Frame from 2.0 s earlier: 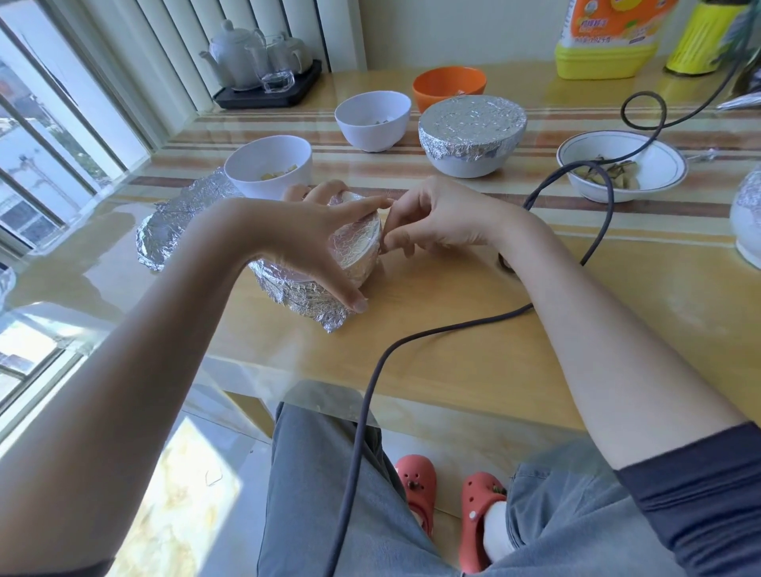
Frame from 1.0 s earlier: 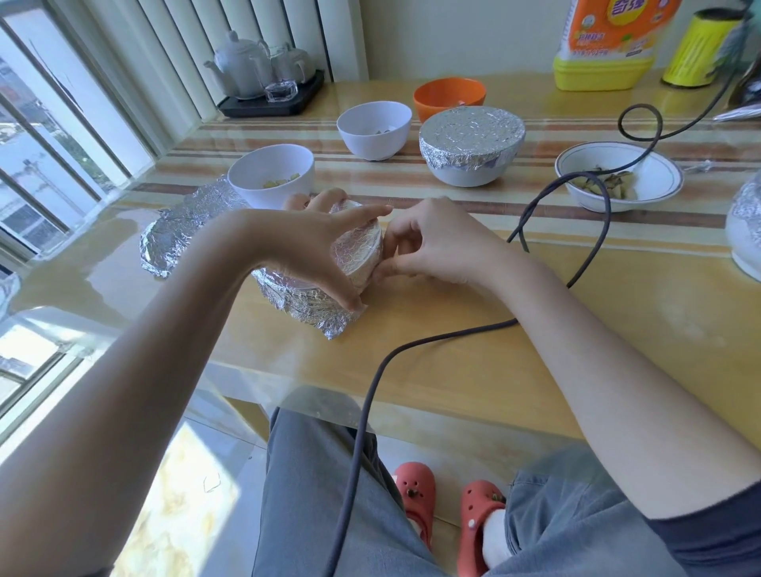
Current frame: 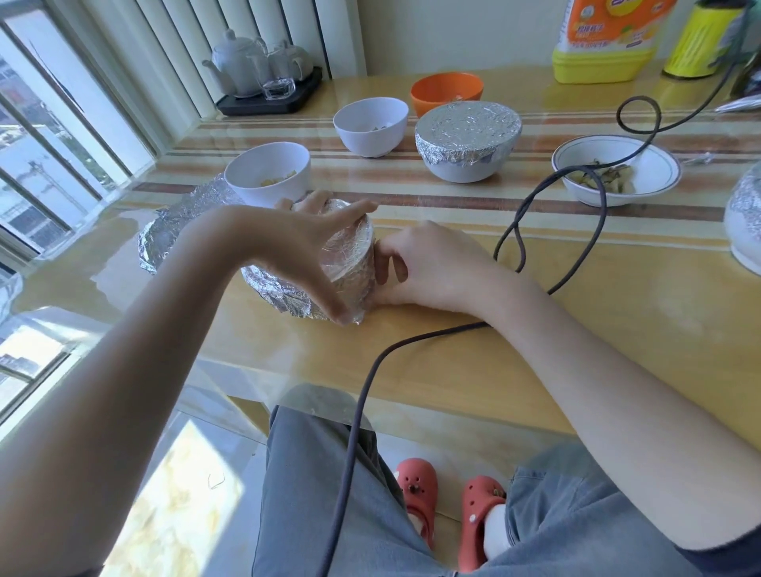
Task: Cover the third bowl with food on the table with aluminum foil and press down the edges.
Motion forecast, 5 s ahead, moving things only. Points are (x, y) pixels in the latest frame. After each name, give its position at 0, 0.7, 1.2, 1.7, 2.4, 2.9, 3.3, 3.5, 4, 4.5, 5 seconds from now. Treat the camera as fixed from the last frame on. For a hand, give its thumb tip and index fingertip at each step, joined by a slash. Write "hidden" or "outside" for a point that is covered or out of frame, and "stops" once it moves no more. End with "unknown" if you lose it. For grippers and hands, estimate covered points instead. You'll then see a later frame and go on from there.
small foil scrap: hidden hidden (374, 311) (393, 322) (462, 295) stops
left hand: (348, 332)/(379, 197) (370, 294)/(374, 217) (366, 306)/(379, 210) (356, 309)/(373, 208) (350, 305)/(370, 205) (360, 307)/(366, 207) (343, 331)/(373, 179) (332, 340)/(382, 196) (328, 324)/(380, 210) (364, 294)/(377, 199) (367, 276)/(380, 223)
right hand: (359, 300)/(382, 276) (353, 299)/(375, 293) (351, 318)/(366, 304) (390, 325)/(414, 319) (363, 267)/(377, 264) (362, 252)/(411, 247) (351, 319)/(375, 279) (341, 308)/(369, 270) (376, 298)/(384, 289) (365, 323)/(355, 307) (352, 305)/(353, 303)

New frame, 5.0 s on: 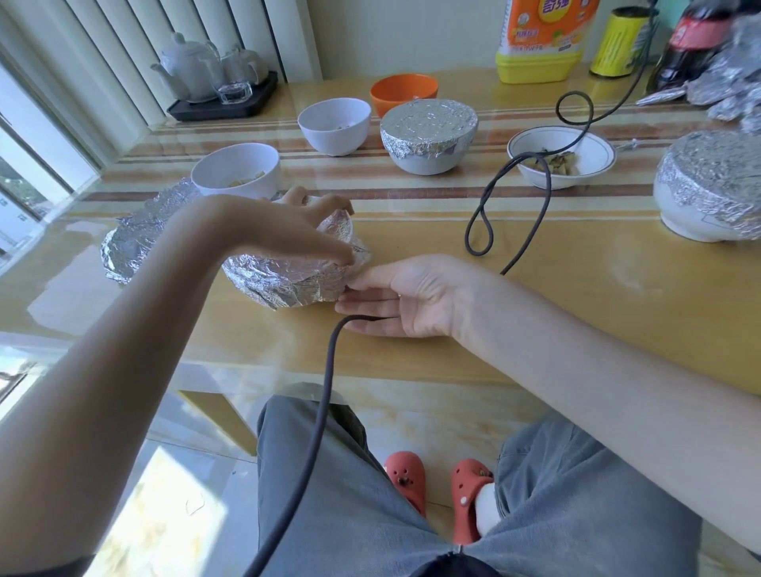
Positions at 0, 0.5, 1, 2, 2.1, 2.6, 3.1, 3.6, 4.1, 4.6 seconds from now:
left hand: (354, 262)/(358, 214) (354, 263)/(359, 210) (357, 261)/(359, 211) (364, 259)/(354, 208) (363, 254)/(345, 205) (370, 254)/(346, 209) (370, 253)/(347, 211) (361, 252)/(346, 201) (360, 251)/(345, 204) (365, 244)/(331, 203)
right hand: (340, 292)/(341, 290) (343, 290)/(351, 288) (366, 303)/(346, 263) (364, 294)/(358, 251) (341, 321)/(357, 261) (318, 311)/(349, 277) (328, 292)/(355, 262) (346, 271)/(360, 262) (381, 279)/(338, 225) (391, 272)/(377, 215)

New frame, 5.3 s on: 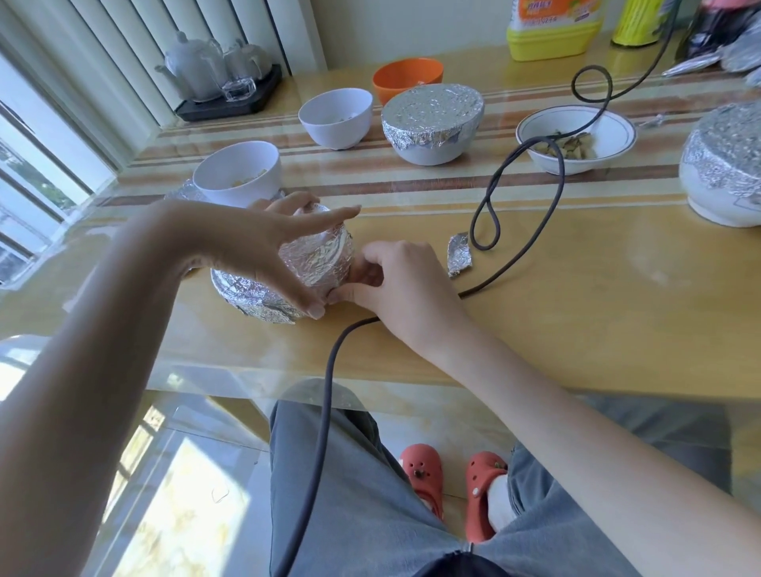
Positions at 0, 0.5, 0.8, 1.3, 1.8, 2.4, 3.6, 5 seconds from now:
left hand: (324, 322)/(369, 207) (322, 318)/(368, 205) (324, 321)/(368, 205) (322, 324)/(370, 207) (323, 319)/(369, 220) (284, 337)/(357, 209) (317, 324)/(351, 205) (336, 345)/(351, 199)
right hand: (324, 292)/(351, 288) (336, 277)/(351, 282) (320, 288)/(346, 290) (342, 312)/(357, 290) (351, 270)/(357, 236) (329, 321)/(354, 296) (333, 274)/(384, 265) (357, 290)/(385, 276)

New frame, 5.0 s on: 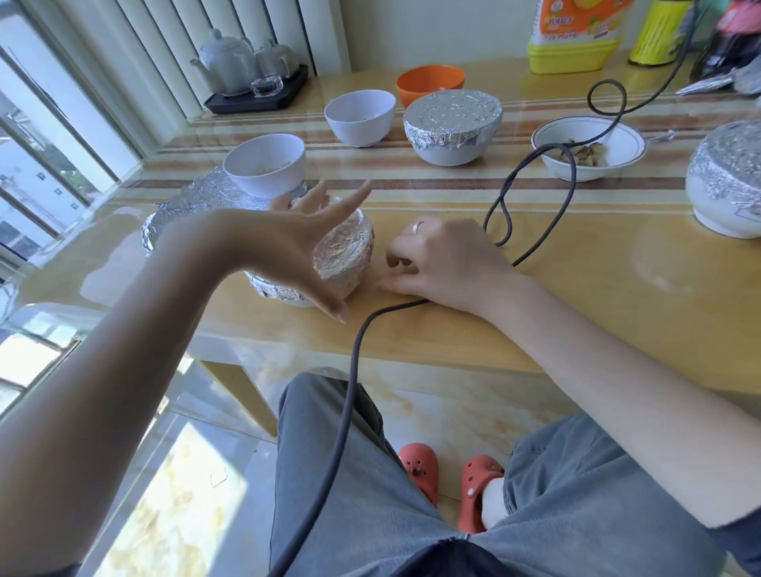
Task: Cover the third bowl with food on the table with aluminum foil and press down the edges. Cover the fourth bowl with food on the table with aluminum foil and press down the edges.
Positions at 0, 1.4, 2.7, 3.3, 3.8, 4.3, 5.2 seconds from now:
foil-covered bowl: (310, 251) (338, 236) (337, 236) outside (545, 44) (541, 73) (539, 77)
left hand: (352, 323)/(373, 189) (246, 191)/(323, 197) (240, 216)/(316, 216) outside outside/(526, 51) (492, 3)/(494, 67) (251, 117)/(273, 97)
right hand: (372, 276)/(400, 265) (401, 144)/(364, 180) (387, 220)/(367, 219) outside outside/(568, 43) (592, 37)/(574, 52) (381, 125)/(368, 119)

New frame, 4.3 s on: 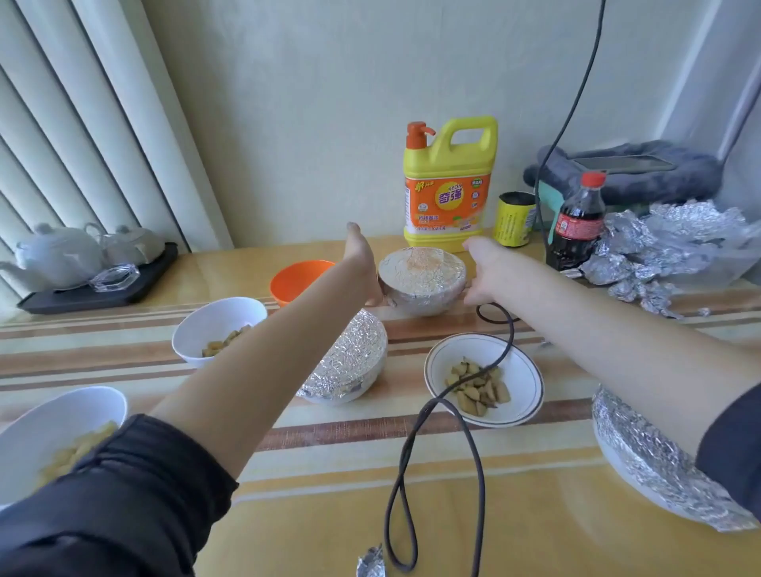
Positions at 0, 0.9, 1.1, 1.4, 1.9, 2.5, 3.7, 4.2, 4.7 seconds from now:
white bowl with pale food: (53, 450) (53, 450) (53, 450) (53, 457) (102, 385) (207, 352) (187, 370) stops
white bowl with brown food: (220, 332) (219, 335) (221, 339) (212, 412) (226, 456) (238, 433) (198, 472) stops
round aluminum foil sheet: hidden hidden hidden hidden hidden hidden outside outside (159, 397)
left hand: (361, 219)/(375, 263) (22, 403)/(67, 366) outside (77, 522)/outside (151, 403)/(54, 323) (223, 372)/(172, 305) outside outside outside
right hand: (460, 252)/(447, 263) (247, 356)/(230, 346) (244, 355)/(228, 350) (231, 430)/(231, 433) (242, 490)/(249, 484) (297, 472)/(271, 481) (204, 509)/(205, 481) outside (217, 364)/(204, 382)

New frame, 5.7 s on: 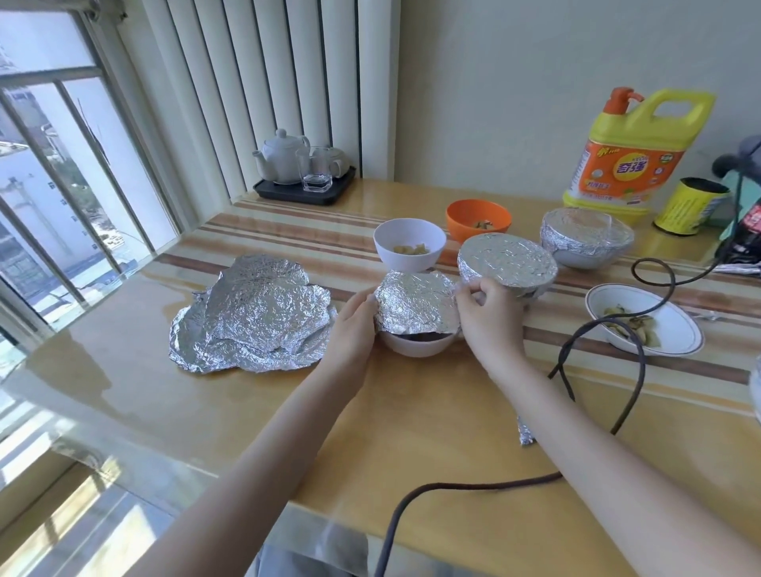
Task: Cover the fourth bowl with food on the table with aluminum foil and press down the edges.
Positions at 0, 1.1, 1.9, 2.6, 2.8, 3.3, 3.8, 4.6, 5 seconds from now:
white bowl with brown food: (417, 325) (415, 373) (425, 366) (425, 366) (425, 366) hidden hidden (420, 369) (420, 370)
round aluminum foil sheet: (416, 302) (413, 364) (418, 357) (409, 343) (411, 343) (417, 348) (410, 350) (416, 354) (416, 354)
left hand: (375, 306)/(394, 292) (372, 356)/(361, 349) (368, 341)/(352, 334) (450, 400)/(443, 391) (449, 397)/(447, 393) (443, 397)/(442, 398) (442, 398)/(444, 398) (400, 360)/(364, 314) (394, 361)/(372, 324)
right hand: (459, 282)/(456, 295) (403, 354)/(393, 309) (442, 309)/(436, 284) (451, 312)/(443, 303) (454, 311)/(446, 300) (464, 317)/(456, 312) (407, 326)/(404, 295) (422, 311)/(413, 306) (442, 306)/(455, 339)

